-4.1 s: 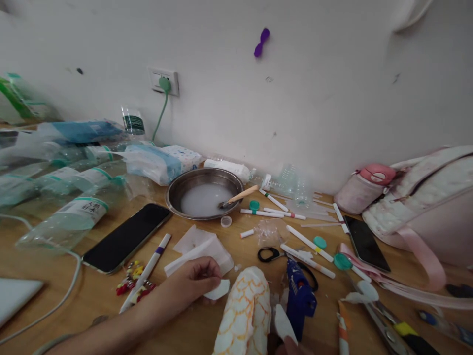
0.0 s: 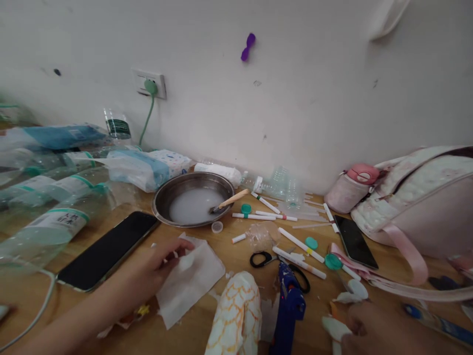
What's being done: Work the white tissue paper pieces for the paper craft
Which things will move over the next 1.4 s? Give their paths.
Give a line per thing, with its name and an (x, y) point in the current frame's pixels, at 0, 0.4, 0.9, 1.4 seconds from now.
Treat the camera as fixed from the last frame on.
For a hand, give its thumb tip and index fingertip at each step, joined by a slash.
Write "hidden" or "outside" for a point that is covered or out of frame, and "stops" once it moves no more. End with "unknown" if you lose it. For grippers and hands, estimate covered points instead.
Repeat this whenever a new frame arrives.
small white tissue piece: (186, 262) (175, 269) (177, 301) (180, 336)
white tissue sheet: (191, 284) (191, 284) (191, 284) (183, 248)
left hand: (180, 258)/(192, 252) (170, 261)/(181, 264) unknown

